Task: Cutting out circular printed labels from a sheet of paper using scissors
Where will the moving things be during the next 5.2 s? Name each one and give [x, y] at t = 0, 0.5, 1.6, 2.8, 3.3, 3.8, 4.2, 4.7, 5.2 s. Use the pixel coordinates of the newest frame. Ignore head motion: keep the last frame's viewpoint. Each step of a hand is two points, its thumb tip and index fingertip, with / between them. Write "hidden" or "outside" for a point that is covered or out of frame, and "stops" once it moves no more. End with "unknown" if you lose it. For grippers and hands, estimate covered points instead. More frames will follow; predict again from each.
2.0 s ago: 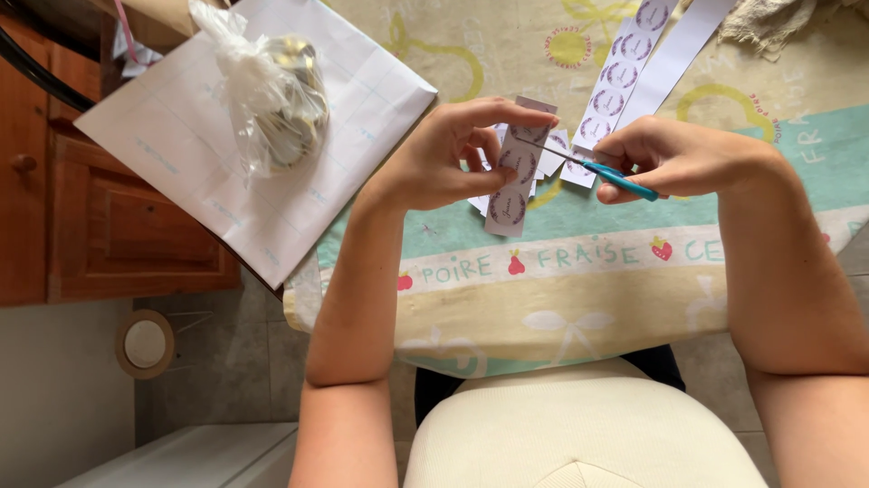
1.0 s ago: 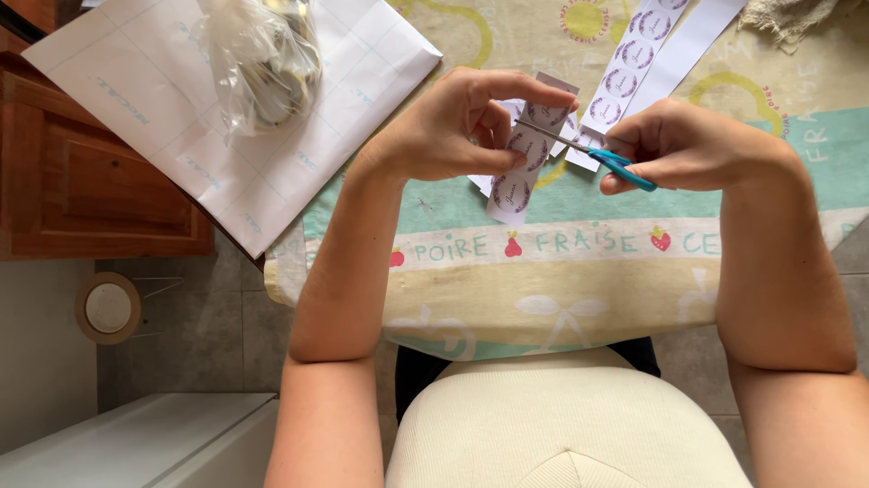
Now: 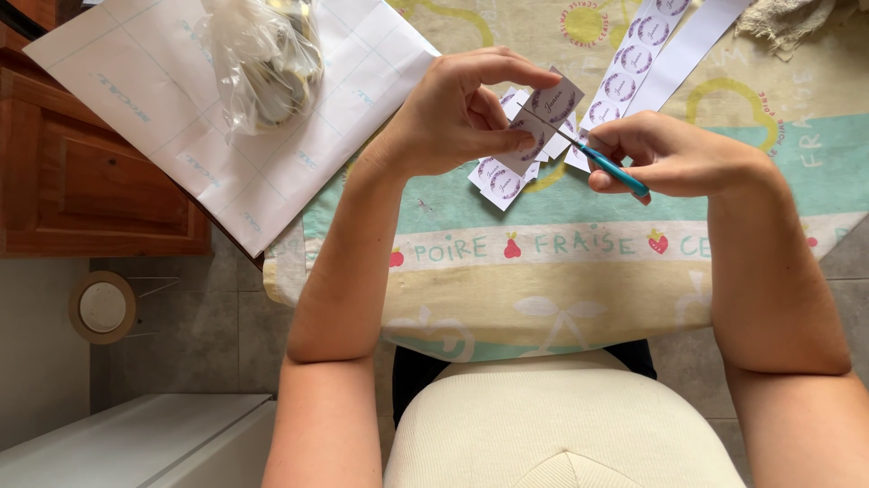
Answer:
teal-handled scissors: [589, 152] [586, 152] outside hidden [823, 38] [832, 42] [822, 38] [810, 42] [794, 48]
printed label strip: [630, 64] [630, 64] [622, 74] hidden [711, 172] [712, 168] [704, 167] [702, 167] [697, 181]
printed label strip: [580, 157] [580, 157] [580, 157] [580, 157] [616, 104] [437, 34] [449, 28] stops
plain white paper strip: [686, 49] [686, 49] [686, 49] [686, 49] [686, 49] [686, 49] [718, 52] outside [441, 39]
left hand: [532, 140]/[557, 85] [534, 140]/[555, 82] [519, 123]/[515, 95] [582, 114]/[585, 72] [617, 4]/outside outside [638, 103]/[629, 116] outside outside
right hand: [588, 184]/[622, 183] [586, 185]/[620, 189] outside unknown

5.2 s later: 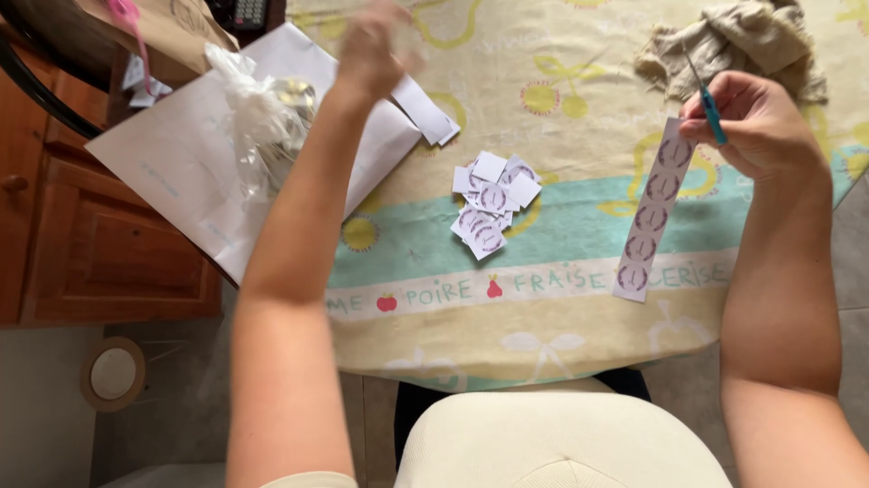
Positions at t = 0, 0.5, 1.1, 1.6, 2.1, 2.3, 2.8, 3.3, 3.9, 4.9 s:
teal-handled scissors: [705, 95] [699, 97] [556, 115] [529, 209] [524, 215] [524, 212] [532, 204] [550, 210] [535, 214] [536, 213]
printed label strip: [654, 210] [647, 206] [471, 198] [451, 218] [457, 221] [457, 221] [448, 223] [440, 210] [468, 226] [469, 224]
printed label strip: [449, 133] [345, 50] [413, 103] stops
plain white paper strip: [421, 107] [367, 48] [353, 94] stops
left hand: [410, 61]/[401, 27] [447, 108]/[444, 112] [471, 167]/[482, 141] [474, 194]/[484, 150] [480, 201]/[491, 158] [479, 200]/[489, 155] [476, 193]/[479, 156] [466, 172]/[467, 150] [478, 206]/[493, 169] [480, 205]/[493, 167]
right hand: [691, 131]/[705, 106] [680, 134]/[697, 104] [544, 153]/[550, 145] [531, 234]/[555, 236] [525, 238]/[551, 239] [524, 237]/[553, 240] [537, 232]/[566, 235] [555, 235]/[595, 224] [538, 240]/[577, 224] [540, 237]/[576, 227]

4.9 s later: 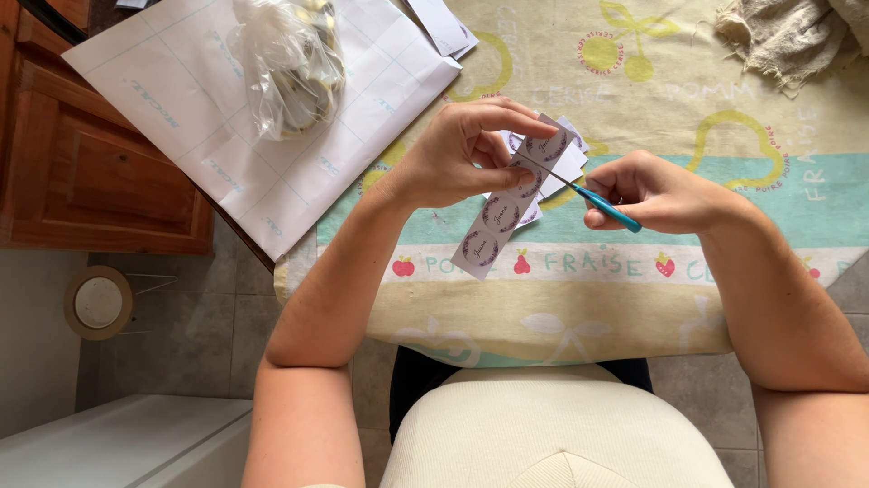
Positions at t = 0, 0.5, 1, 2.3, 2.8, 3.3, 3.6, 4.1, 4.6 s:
teal-handled scissors: [582, 191] [582, 185] [602, 188] [578, 194] [624, 185] [622, 179] [584, 187] [580, 188] [577, 186]
printed label strip: [512, 198] [497, 211] [514, 165] [521, 184] [500, 181] [524, 142] [532, 154] [534, 161] [533, 161]
left hand: [527, 176]/[552, 135] [530, 171]/[544, 130] [521, 158]/[531, 109] [526, 179]/[544, 145] [521, 159]/[524, 139] [507, 150]/[529, 118] [508, 159]/[537, 130] [517, 169]/[542, 136] [509, 168]/[541, 135]
right hand: [583, 220]/[625, 212] [591, 215]/[629, 221] [599, 217]/[641, 214] [583, 223]/[628, 218] [629, 219]/[676, 217] [620, 213]/[668, 206] [587, 217]/[640, 204] [584, 219]/[634, 206] [586, 219]/[636, 212]

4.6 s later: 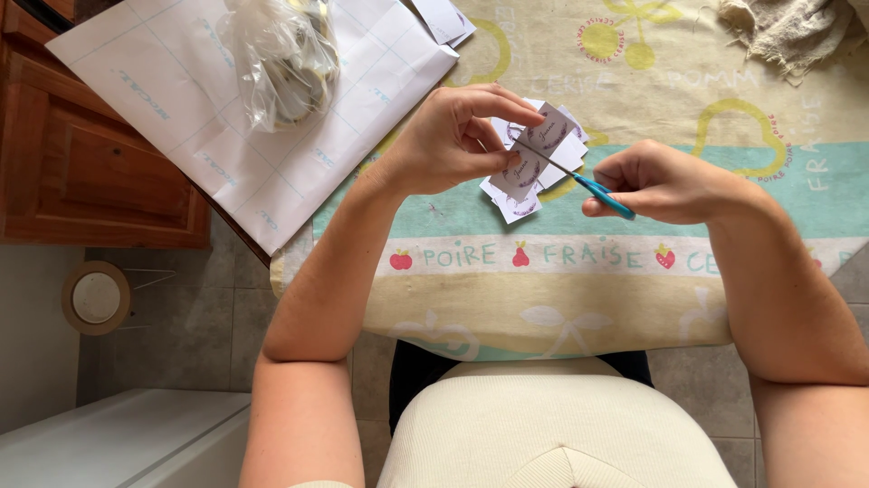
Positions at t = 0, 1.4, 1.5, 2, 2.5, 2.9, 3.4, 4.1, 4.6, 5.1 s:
teal-handled scissors: [577, 178] [591, 170] [588, 170] [592, 174] [591, 174] [593, 174] [599, 179] [603, 180] [613, 191] [612, 196]
printed label strip: [532, 152] [567, 121] [566, 120] [568, 125] [564, 125] [562, 127] [568, 133] [568, 135] [572, 148] [569, 152]
left hand: [508, 159]/[540, 124] [577, 127]/[570, 148] [579, 127]/[572, 148] [578, 132]/[574, 150] [577, 134]/[574, 150] [570, 138]/[563, 151] [579, 141]/[568, 158] [584, 143]/[569, 161] [583, 157]/[564, 178] [582, 164]/[563, 177]
right hand: [587, 210]/[637, 203] [573, 209]/[547, 207] [572, 208]/[549, 207] [578, 206]/[561, 213] [574, 205]/[562, 218] [574, 209]/[566, 226] [583, 215]/[572, 222] [585, 219]/[585, 230] [595, 235]/[589, 229] [605, 241]/[605, 238]

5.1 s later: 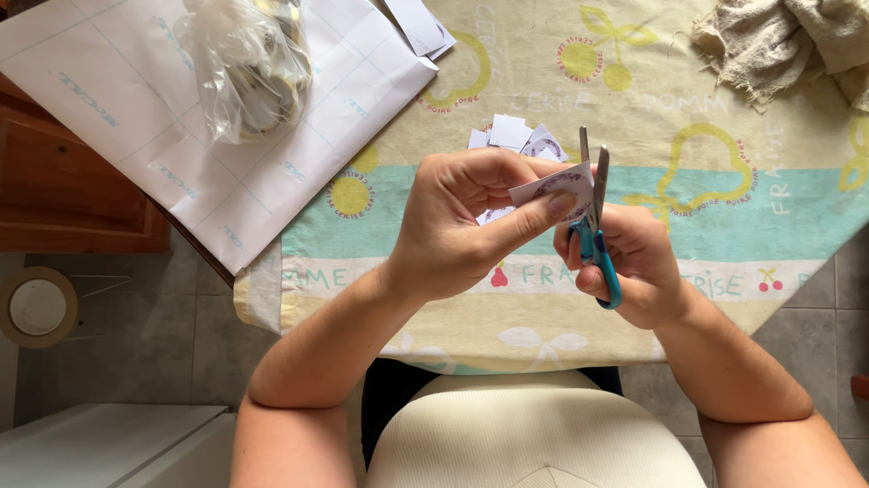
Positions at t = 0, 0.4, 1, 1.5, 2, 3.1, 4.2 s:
teal-handled scissors: [593, 229] [595, 236] [589, 231] [594, 235] [596, 241] [599, 253] [589, 239]
printed label strip: [554, 192] [553, 202] [559, 199] [560, 205] [560, 211] [548, 221] [550, 194]
left hand: [567, 205]/[548, 217] [565, 217]/[547, 222] [569, 205]/[554, 225] [571, 210]/[556, 237] [571, 215]/[554, 244] [560, 228]/[544, 244] [558, 199]/[561, 206]
right hand: [587, 278]/[585, 269] [591, 286]/[594, 274] [574, 278]/[563, 269] [582, 283]/[573, 269] [586, 292]/[584, 278] [596, 308]/[593, 285] [580, 286]/[578, 275]

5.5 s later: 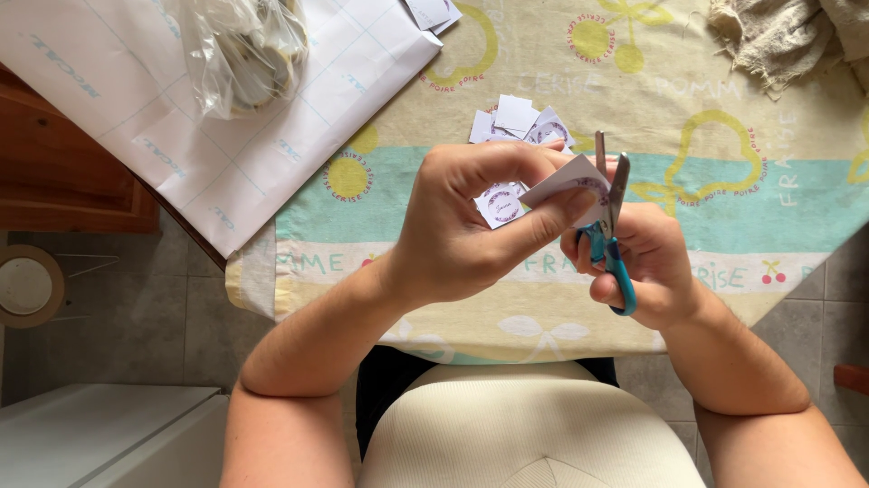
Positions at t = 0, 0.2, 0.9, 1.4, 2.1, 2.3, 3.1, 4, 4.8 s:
left hand: [591, 199]/[568, 229] [588, 204]/[566, 226] [591, 211]/[582, 210] [589, 192]/[584, 202] [586, 201]/[587, 204] [586, 203]/[598, 192] [577, 190]/[571, 217] [583, 194]/[568, 216] [582, 207]/[577, 228]
right hand: [601, 287]/[594, 268] [602, 292]/[595, 270] [603, 290]/[598, 270] [594, 276]/[590, 263] [602, 284]/[604, 270] [603, 288]/[603, 271] [583, 270]/[561, 241] [590, 274]/[580, 259] [603, 289]/[604, 274]

